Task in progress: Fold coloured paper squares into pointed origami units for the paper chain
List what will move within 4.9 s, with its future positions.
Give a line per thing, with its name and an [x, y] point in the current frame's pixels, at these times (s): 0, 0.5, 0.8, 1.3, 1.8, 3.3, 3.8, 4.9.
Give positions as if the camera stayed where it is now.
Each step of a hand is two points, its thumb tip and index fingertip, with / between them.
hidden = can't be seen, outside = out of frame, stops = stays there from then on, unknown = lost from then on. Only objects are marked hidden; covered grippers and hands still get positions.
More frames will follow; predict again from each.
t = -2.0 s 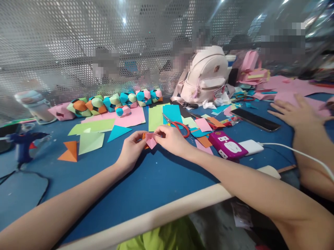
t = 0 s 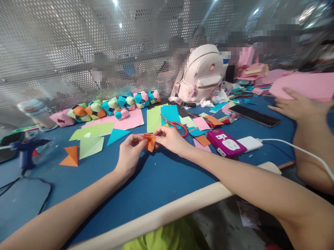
pink folded paper unit: [152, 135] [143, 135] hidden hidden hidden hidden [154, 148] hidden
left hand: [148, 139]/[144, 140] [146, 139]/[139, 137] [149, 142]/[145, 138] [151, 147]/[149, 145] [147, 146]/[146, 144] [152, 143]/[146, 142] [152, 143]/[148, 140] [152, 141]/[154, 140]
right hand: [152, 138]/[154, 138] [149, 139]/[150, 139] [152, 142]/[151, 142] [152, 143]/[152, 147] [151, 145]/[154, 147] [153, 143]/[154, 145] [155, 140]/[156, 143] [157, 140]/[159, 142]

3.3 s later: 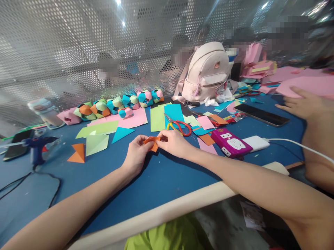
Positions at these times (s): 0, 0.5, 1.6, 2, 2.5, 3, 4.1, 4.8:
pink folded paper unit: hidden [158, 146] hidden hidden [156, 150] hidden [159, 139] [154, 149]
left hand: [156, 142]/[150, 140] [156, 141]/[152, 138] [156, 139]/[158, 138] [160, 145]/[156, 145] [157, 140]/[152, 141] [157, 139]/[153, 144] [155, 138]/[150, 138] [155, 140]/[150, 142]
right hand: [157, 141]/[158, 143] [159, 138]/[160, 141] [160, 138]/[163, 140] [160, 142]/[161, 144] [159, 140]/[161, 143] [157, 138]/[159, 141] [157, 134]/[161, 140] [159, 139]/[160, 141]

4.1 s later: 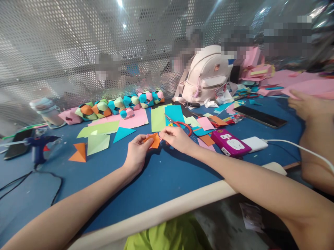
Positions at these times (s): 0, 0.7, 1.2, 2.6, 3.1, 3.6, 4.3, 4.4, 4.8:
pink folded paper unit: [160, 139] [156, 148] [157, 149] [157, 151] [156, 146] [157, 146] [157, 150] [157, 151] hidden
left hand: [156, 138]/[152, 138] [157, 140]/[151, 141] [158, 140]/[152, 142] [157, 143]/[154, 142] [156, 138]/[155, 137] [156, 139]/[154, 138] [157, 141]/[156, 141] [156, 141]/[154, 143] [159, 143]/[156, 145]
right hand: [159, 134]/[162, 140] [160, 139]/[162, 141] [159, 139]/[161, 143] [159, 137]/[162, 143] [158, 138]/[164, 143] [157, 139]/[165, 144] [159, 139]/[162, 141] stops

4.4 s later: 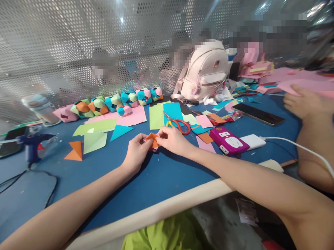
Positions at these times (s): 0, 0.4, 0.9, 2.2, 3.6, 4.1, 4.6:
pink folded paper unit: [154, 149] hidden hidden hidden [151, 134] [157, 141] [158, 141]

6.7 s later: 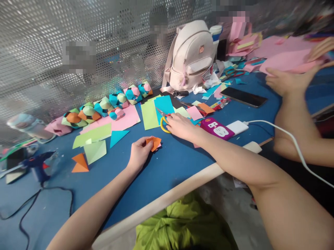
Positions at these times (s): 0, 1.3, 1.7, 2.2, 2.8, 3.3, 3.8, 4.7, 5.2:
orange folded paper unit: [155, 143] [154, 145] [154, 145] [154, 145] [152, 145] [153, 146] [162, 154] [82, 238] [76, 243]
pink folded paper unit: [159, 147] [158, 147] [158, 148] [158, 148] [157, 149] [161, 153] [168, 159] [82, 231] [84, 232]
blue hot glue gun: [38, 165] [38, 165] [38, 165] [38, 165] [38, 165] [38, 165] [38, 165] [39, 164] [23, 167]
left hand: [155, 142]/[156, 139] [154, 141]/[154, 141] [155, 141]/[154, 141] [155, 141]/[155, 141] [153, 143]/[154, 142] [156, 144]/[154, 142] [155, 153]/[163, 147] [79, 237]/[77, 231] [72, 240]/[74, 234]
right hand: [169, 125]/[169, 123] [165, 135]/[165, 134] [168, 137]/[167, 139] [166, 139]/[167, 141] [163, 137]/[164, 138] [155, 145]/[156, 142] [151, 137]/[151, 140] [29, 180]/[50, 161] [23, 182]/[32, 170]

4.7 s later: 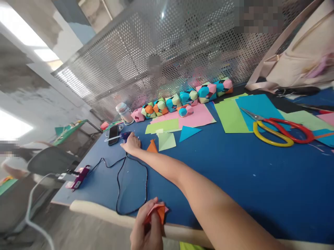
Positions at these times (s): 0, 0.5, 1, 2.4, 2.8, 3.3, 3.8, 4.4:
orange folded paper unit: [158, 214] [157, 217] hidden [222, 167] [222, 169] [220, 171] stops
pink folded paper unit: [158, 207] [163, 211] hidden [225, 159] [227, 163] [224, 163] stops
blue hot glue gun: [126, 136] [122, 135] [245, 158] [270, 193] [273, 197] [269, 199] [272, 201] [266, 198]
right hand: [121, 145]/[131, 136] [121, 145]/[125, 139] [235, 174]/[229, 173] [267, 203]/[260, 191] [270, 205]/[263, 193] [267, 204]/[260, 194] [269, 207]/[261, 196] [268, 205]/[260, 197]

